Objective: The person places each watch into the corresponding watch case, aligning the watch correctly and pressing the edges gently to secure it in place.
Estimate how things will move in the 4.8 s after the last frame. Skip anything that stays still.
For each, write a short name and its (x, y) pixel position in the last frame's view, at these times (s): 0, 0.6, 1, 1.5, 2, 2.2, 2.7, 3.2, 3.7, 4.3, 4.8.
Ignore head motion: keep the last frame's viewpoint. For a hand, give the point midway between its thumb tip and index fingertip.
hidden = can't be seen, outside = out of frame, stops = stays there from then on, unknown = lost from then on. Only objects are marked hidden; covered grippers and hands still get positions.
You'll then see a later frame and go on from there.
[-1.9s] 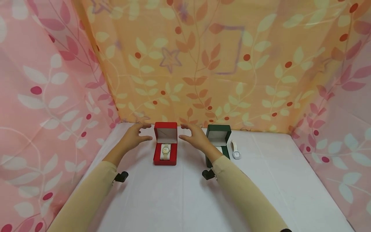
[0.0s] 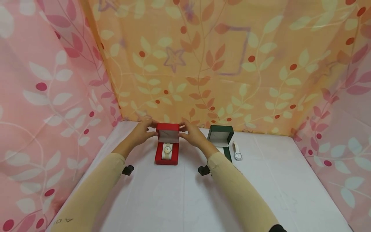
left hand: (157, 129) (156, 132) (157, 133) (156, 136) (156, 137) (156, 138) (156, 139) stops
right hand: (177, 129) (177, 133) (177, 135) (177, 136) (177, 137) (176, 138) (177, 139) stops

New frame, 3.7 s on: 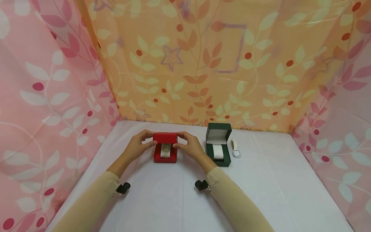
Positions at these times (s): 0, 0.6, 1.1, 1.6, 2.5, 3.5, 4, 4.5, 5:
left hand: (155, 139) (155, 138) (155, 140) (155, 142) (155, 145) (155, 148) (154, 149) stops
right hand: (173, 140) (173, 139) (173, 140) (173, 142) (174, 144) (173, 147) (173, 149) (174, 151) (176, 153)

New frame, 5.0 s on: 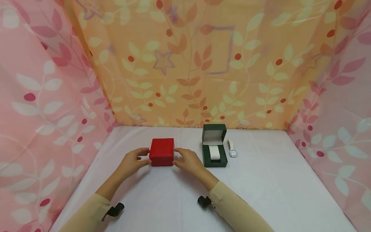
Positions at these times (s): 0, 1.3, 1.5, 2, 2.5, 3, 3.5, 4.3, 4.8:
left hand: (149, 155) (178, 160) (186, 160) (198, 156) (206, 154) (212, 153) stops
right hand: (173, 156) (205, 159) (209, 158) (219, 155) (226, 152) (232, 149) (234, 148) (233, 152) (234, 154)

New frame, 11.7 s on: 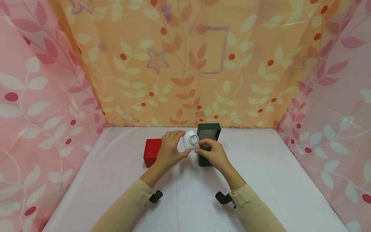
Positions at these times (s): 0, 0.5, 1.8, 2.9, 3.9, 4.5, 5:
white watch cushion: (189, 141) (189, 140) (190, 138) (193, 147) stops
white watch with square silver face: (194, 139) (195, 138) (195, 136) (198, 146) stops

